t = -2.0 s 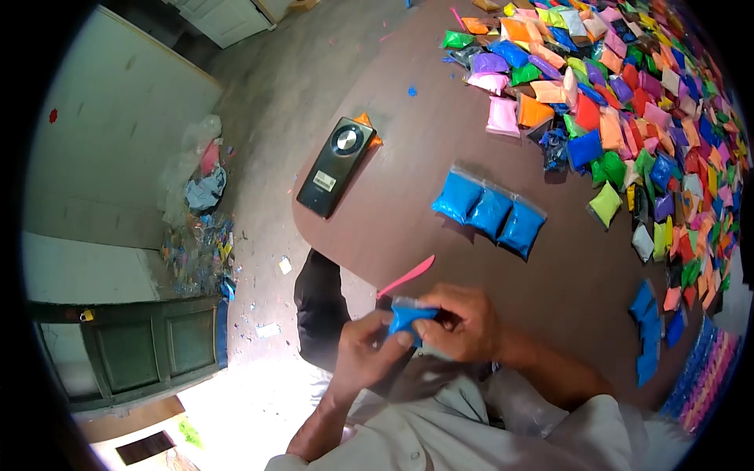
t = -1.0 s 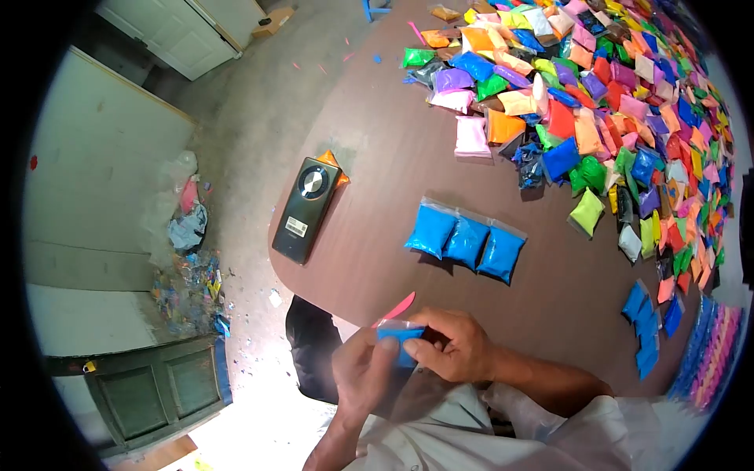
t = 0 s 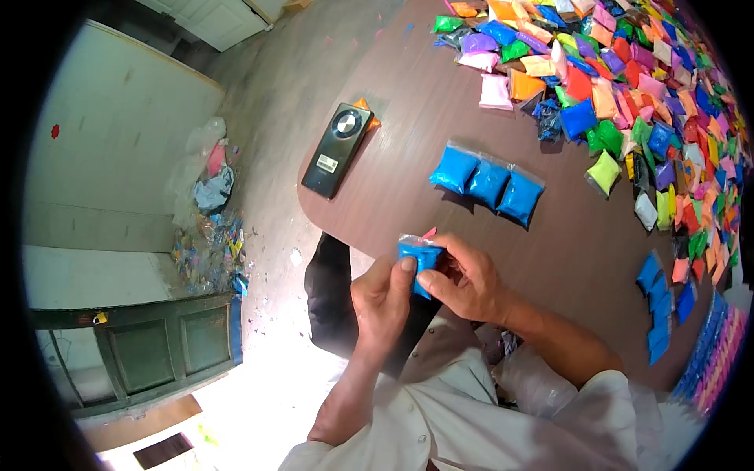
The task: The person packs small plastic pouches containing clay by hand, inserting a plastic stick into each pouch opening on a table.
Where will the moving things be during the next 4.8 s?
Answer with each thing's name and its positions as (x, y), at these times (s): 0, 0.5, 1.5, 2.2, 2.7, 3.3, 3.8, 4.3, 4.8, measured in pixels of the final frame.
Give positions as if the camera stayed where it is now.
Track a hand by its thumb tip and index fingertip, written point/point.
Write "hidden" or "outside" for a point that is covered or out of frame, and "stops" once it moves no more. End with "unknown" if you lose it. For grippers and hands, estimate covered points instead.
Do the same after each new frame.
small plastic pouch of blue clay: (419, 261) (420, 257) (422, 267) (416, 278) (417, 274) (418, 269) (420, 267) (416, 280) (414, 337)
left hand: (408, 260)/(413, 271) (418, 276)/(416, 259) (412, 273)/(414, 261) (403, 273)/(405, 265) (415, 278)/(414, 270) (423, 279)/(417, 267) (417, 279)/(418, 272) (411, 294)/(414, 290) (406, 345)/(410, 338)
right hand: (424, 273)/(421, 250) (428, 268)/(421, 249) (426, 275)/(417, 261) (423, 278)/(416, 264) (427, 275)/(417, 264) (427, 270)/(421, 257) (429, 264)/(423, 243) (428, 279)/(424, 261) (421, 339)/(421, 322)

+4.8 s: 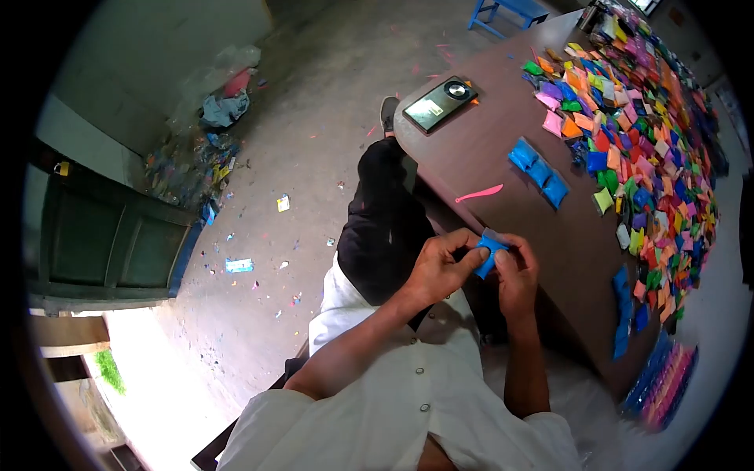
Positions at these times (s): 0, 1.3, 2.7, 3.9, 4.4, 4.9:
small plastic pouch of blue clay: (489, 251) (458, 239) (497, 265) (451, 261) (456, 260) (461, 257)
left hand: (484, 255)/(484, 252) (450, 240)/(448, 244) (410, 234)/(401, 226) (448, 254)/(445, 257) (455, 248)/(454, 251) (455, 258)/(451, 257)
right hand: (496, 252)/(495, 240) (466, 238)/(462, 229) (507, 260)/(506, 253) (464, 257)/(462, 249) stops

